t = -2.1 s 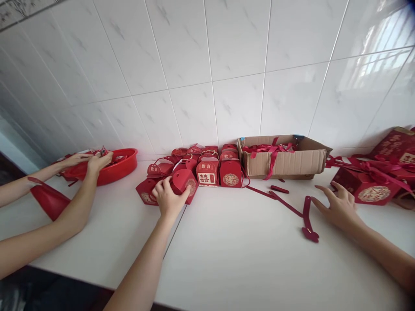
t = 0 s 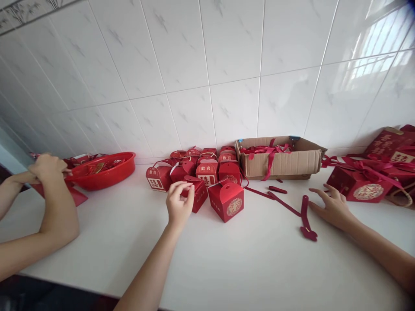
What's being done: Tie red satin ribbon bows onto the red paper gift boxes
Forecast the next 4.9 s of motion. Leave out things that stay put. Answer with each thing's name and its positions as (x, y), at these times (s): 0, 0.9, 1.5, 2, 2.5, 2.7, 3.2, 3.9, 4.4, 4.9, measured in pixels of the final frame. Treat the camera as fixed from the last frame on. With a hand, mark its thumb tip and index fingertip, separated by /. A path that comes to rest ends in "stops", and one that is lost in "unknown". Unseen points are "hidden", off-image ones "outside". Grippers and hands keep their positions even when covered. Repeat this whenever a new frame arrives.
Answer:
red paper gift box with rounded flaps: (226, 200) (228, 196) (236, 191) (235, 192) (231, 208) stops
red paper gift box with cord handle: (196, 194) (201, 197) (205, 189) (205, 187) (203, 184) stops
red satin ribbon: (270, 162) (270, 162) (270, 162) (270, 162) (270, 162) (269, 160) (273, 151) (328, 208) (280, 215) (285, 214)
left hand: (193, 188)/(192, 185) (190, 187)/(192, 186) (207, 195)/(195, 180) (210, 197)/(202, 189) (216, 208)/(214, 189) (218, 209)/(217, 188) (217, 207)/(215, 185) (216, 164)/(219, 164) (229, 202)/(229, 194) (236, 197)/(229, 196)
right hand: (310, 200)/(310, 191) (235, 230)/(226, 212) (245, 209)/(240, 190) (241, 203)/(253, 179) (257, 203)/(249, 181) (266, 175)/(261, 164) (284, 151)/(274, 146) (314, 138)/(303, 135) (252, 177)/(270, 181) (262, 183)/(273, 181)

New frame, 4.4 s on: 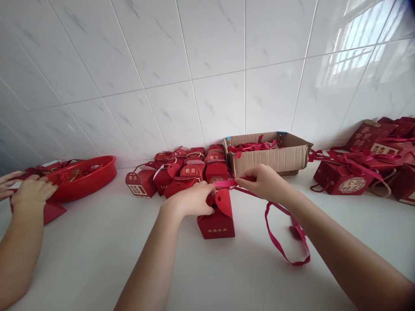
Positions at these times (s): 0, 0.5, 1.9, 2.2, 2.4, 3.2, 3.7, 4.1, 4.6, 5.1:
red paper gift box with rounded flaps: (217, 217) (217, 217) (218, 218) (217, 218) (221, 219) (233, 222) stops
red satin ribbon: (269, 220) (274, 218) (261, 232) (260, 224) (262, 221) (253, 221) (254, 223) (254, 223) (255, 224) (243, 205)
left hand: (214, 210)/(215, 200) (222, 204)/(215, 203) (222, 176)/(225, 182) (206, 189)/(207, 186) unknown
right hand: (238, 181)/(257, 185) (249, 187)/(260, 184) (229, 185)/(220, 179) (233, 176)/(233, 184) (249, 161)/(247, 173) (231, 198)/(242, 206) (230, 199)/(240, 208) (227, 199)/(232, 210) (226, 201)/(232, 211) (258, 203)/(253, 199)

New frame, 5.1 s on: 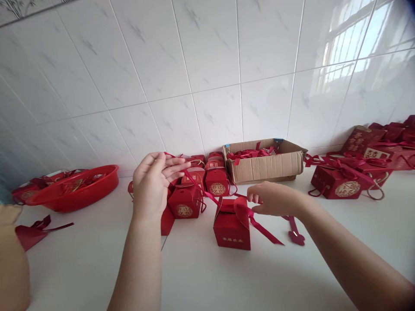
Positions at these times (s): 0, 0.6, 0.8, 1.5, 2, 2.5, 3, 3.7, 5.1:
red paper gift box with rounded flaps: (232, 225) (232, 225) (232, 225) (232, 225) (232, 225) (232, 225) (232, 225) (227, 247) (232, 243)
red satin ribbon: (240, 209) (244, 206) (243, 206) (241, 201) (240, 202) (242, 196) (237, 181) (234, 181) (238, 183)
left hand: (168, 155)/(170, 160) (218, 202)/(221, 201) (213, 208)/(216, 206) (200, 203)/(204, 202) (199, 184)/(202, 182) (195, 169)/(197, 167) (198, 162)/(197, 155) (198, 167)/(197, 152) (200, 166)/(173, 142)
right hand: (256, 208)/(251, 205) (254, 214)/(256, 213) (259, 210)/(255, 211) (264, 202)/(263, 205) (253, 188)/(278, 192) (256, 166)/(250, 177) (257, 156)/(239, 161) (256, 170)/(242, 161) (257, 169)/(245, 158)

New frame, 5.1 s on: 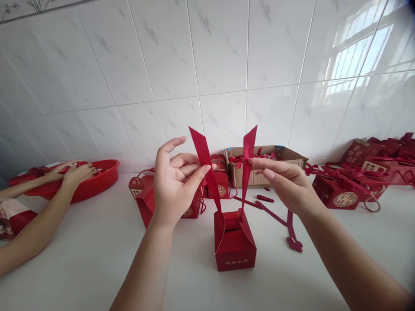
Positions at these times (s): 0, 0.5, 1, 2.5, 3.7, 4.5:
red satin ribbon: (245, 184) (247, 184) (246, 185) (234, 182) (229, 186) (239, 221)
left hand: (209, 166)/(186, 141) (204, 164)/(179, 142) (210, 169)/(190, 144) (233, 177)/(216, 149) (209, 181)/(205, 168) (229, 229)/(222, 219)
right hand: (264, 172)/(253, 161) (270, 170)/(257, 160) (266, 172)/(256, 165) (235, 194)/(228, 172) (266, 183)/(252, 182) (252, 215)/(260, 225)

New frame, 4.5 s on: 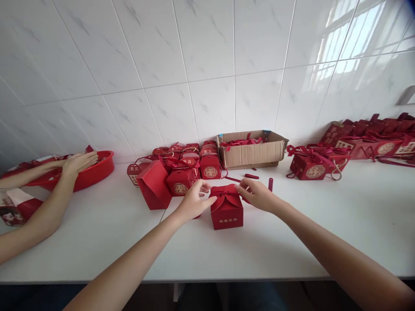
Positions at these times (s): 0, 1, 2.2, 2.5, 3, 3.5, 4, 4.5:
red paper gift box with rounded flaps: (227, 209) (243, 213) (250, 220) (250, 222) (244, 223) (235, 229) (229, 229) (225, 224)
red satin ribbon: (224, 191) (238, 198) (245, 195) (244, 197) (241, 201) (234, 209) (229, 214) (227, 210)
left hand: (216, 197)/(211, 191) (226, 205)/(228, 209) (249, 200)/(246, 198) (240, 204)/(241, 204) (233, 201)/(232, 205) (234, 204)/(219, 210) (223, 211)/(207, 210) (221, 212)/(208, 205)
right hand: (235, 185)/(241, 193) (262, 194)/(266, 205) (251, 205)/(258, 205) (252, 205)/(260, 206) (258, 205)/(257, 205) (249, 217)/(252, 224) (241, 217)/(244, 227) (235, 212)/(241, 220)

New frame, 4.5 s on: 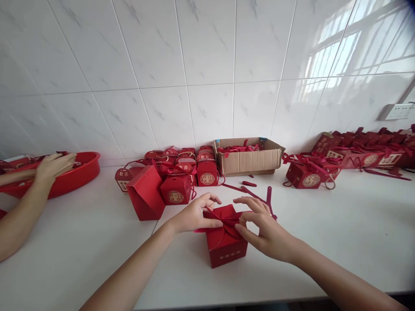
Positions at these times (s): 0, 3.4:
red paper gift box with rounded flaps: (226, 238) (354, 200)
red satin ribbon: (228, 221) (357, 187)
left hand: (223, 225)/(208, 217) (198, 202)/(200, 200)

